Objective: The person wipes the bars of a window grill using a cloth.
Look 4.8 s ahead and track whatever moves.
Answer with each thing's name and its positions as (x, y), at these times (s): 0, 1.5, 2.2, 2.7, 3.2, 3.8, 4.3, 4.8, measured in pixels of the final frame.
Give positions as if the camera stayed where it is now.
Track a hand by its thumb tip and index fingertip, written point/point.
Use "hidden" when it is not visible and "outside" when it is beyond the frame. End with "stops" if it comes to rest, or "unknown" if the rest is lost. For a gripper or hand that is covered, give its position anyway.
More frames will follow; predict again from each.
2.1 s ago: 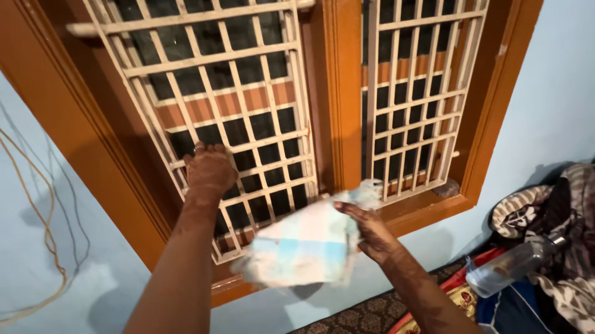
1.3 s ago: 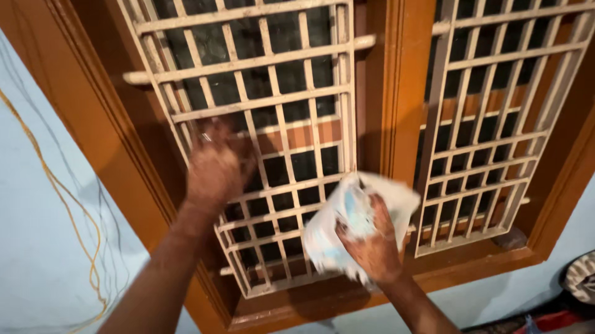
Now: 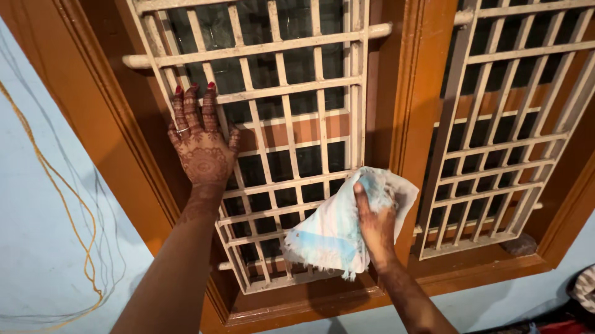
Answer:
white and blue checked cloth: (342, 223) (346, 246) (356, 263) (351, 237) (356, 249) (353, 267) (347, 273) (347, 286)
right hand: (352, 190)/(355, 182) (344, 239)/(349, 216) (350, 249)/(355, 228) (351, 231)/(358, 207) (353, 245)/(359, 222) (346, 264)/(351, 241) (350, 268)/(357, 244) (350, 276)/(353, 254)

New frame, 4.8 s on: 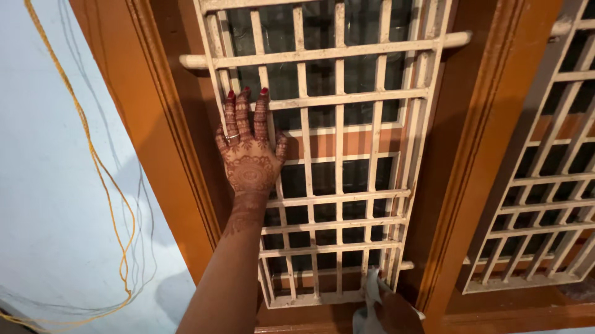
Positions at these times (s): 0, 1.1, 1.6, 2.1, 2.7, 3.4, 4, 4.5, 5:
white and blue checked cloth: (372, 306) (385, 281) (371, 279) (378, 273) (371, 290) (353, 299) (345, 280) (347, 307) (361, 330)
left hand: (284, 133)/(261, 91) (281, 131)/(260, 89) (280, 132)/(259, 91) (280, 131)/(257, 89) (282, 133)/(261, 92) (282, 134)/(262, 94) (284, 134)/(258, 98) (290, 140)/(266, 104) (288, 159)/(268, 126)
right hand: (376, 296)/(381, 272) (390, 262)/(405, 242) (368, 273)/(379, 249) (382, 265)/(394, 242) (365, 277)/(377, 255) (356, 289)/(356, 273) (345, 266)/(353, 246) (341, 286)/(345, 266) (349, 299)/(348, 282)

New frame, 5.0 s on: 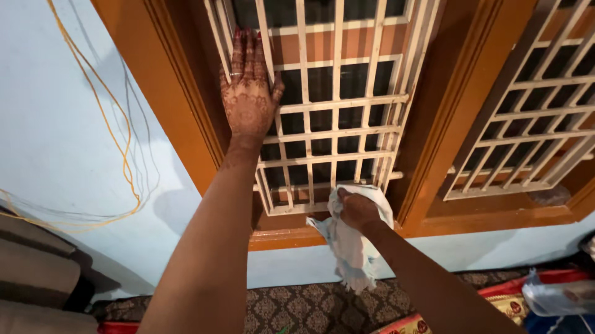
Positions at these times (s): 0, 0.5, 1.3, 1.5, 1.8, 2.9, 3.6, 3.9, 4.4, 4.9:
white and blue checked cloth: (351, 236) (339, 187) (342, 234) (338, 234) (341, 233) (326, 221) (310, 202) (307, 225) (328, 231) (294, 224)
left hand: (281, 76)/(256, 35) (276, 80)/(255, 50) (276, 79)/(255, 53) (274, 77)/(255, 53) (274, 77)/(254, 51) (273, 78)/(254, 52) stops
right hand: (342, 212)/(342, 198) (346, 176)/(356, 159) (334, 213)/(340, 199) (329, 208)/(334, 195) (331, 209)/(333, 197) (337, 198)/(341, 185) (327, 180)/(332, 166) (313, 198)/(317, 185) (322, 219)/(322, 207) (294, 198)/(298, 185)

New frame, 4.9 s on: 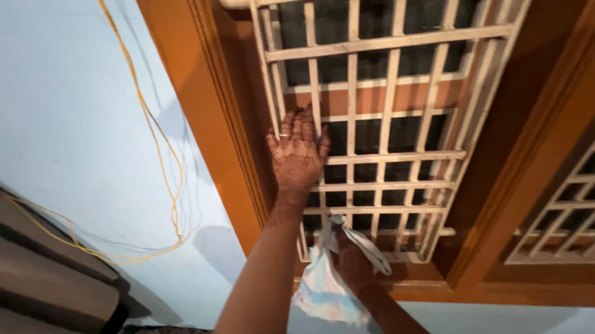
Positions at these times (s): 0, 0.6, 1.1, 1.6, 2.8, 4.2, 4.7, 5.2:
white and blue checked cloth: (330, 274) (321, 260) (314, 276) (315, 232) (315, 239) (315, 251) (322, 249) (349, 245)
left hand: (325, 133)/(308, 107) (323, 132)/(308, 108) (324, 133)/(307, 109) (323, 132)/(306, 107) (292, 157)/(280, 126) (288, 154)/(277, 123) (299, 158)/(289, 131) (296, 157)/(286, 129)
right hand: (332, 245)/(337, 231) (315, 250)/(319, 229) (312, 256)/(311, 240) (308, 220)/(316, 197) (325, 224)/(327, 197) (301, 213)/(314, 202) (312, 215)/(319, 206) (342, 212)/(349, 199)

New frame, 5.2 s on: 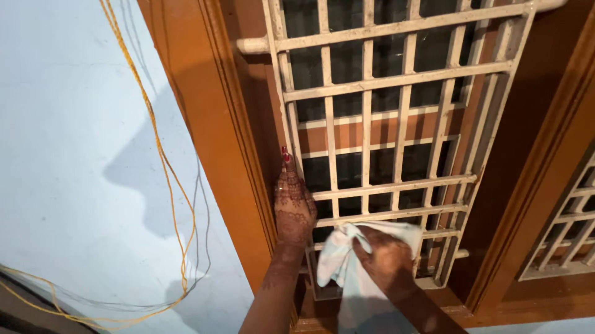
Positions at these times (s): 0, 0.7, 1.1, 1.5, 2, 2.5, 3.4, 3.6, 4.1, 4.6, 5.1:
white and blue checked cloth: (361, 274) (367, 274) (378, 274) (387, 273) (405, 277) (412, 269) (415, 271) (420, 279) (436, 258) stops
right hand: (349, 239)/(354, 224) (359, 238)/(362, 233) (365, 233)/(379, 222) (379, 234)/(389, 223) (389, 232)/(399, 227) (404, 221)/(413, 215) (406, 220)/(418, 214) (411, 232)/(424, 219) (436, 233)/(452, 217) (423, 241)/(435, 228) (438, 246)/(448, 234)

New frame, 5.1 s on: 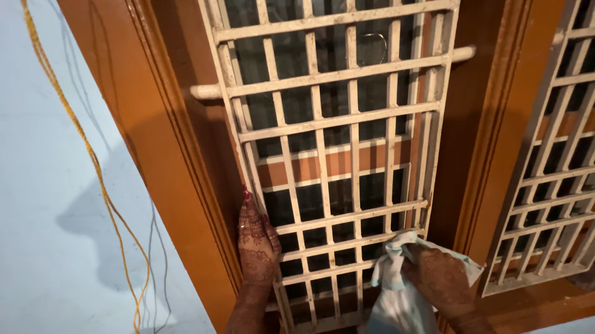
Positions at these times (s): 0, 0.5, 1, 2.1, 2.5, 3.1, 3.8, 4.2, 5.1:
white and blue checked cloth: (403, 283) (399, 285) (403, 275) (390, 270) (389, 265) (395, 272) (400, 276) (402, 275) (401, 263)
right hand: (404, 265)/(412, 253) (421, 255)/(434, 241) (424, 247)/(439, 230) (383, 236)/(393, 223) (395, 233)/(404, 222) (406, 229)/(413, 217) (406, 221)/(417, 215) (410, 221)/(421, 212) (404, 252)/(418, 221)

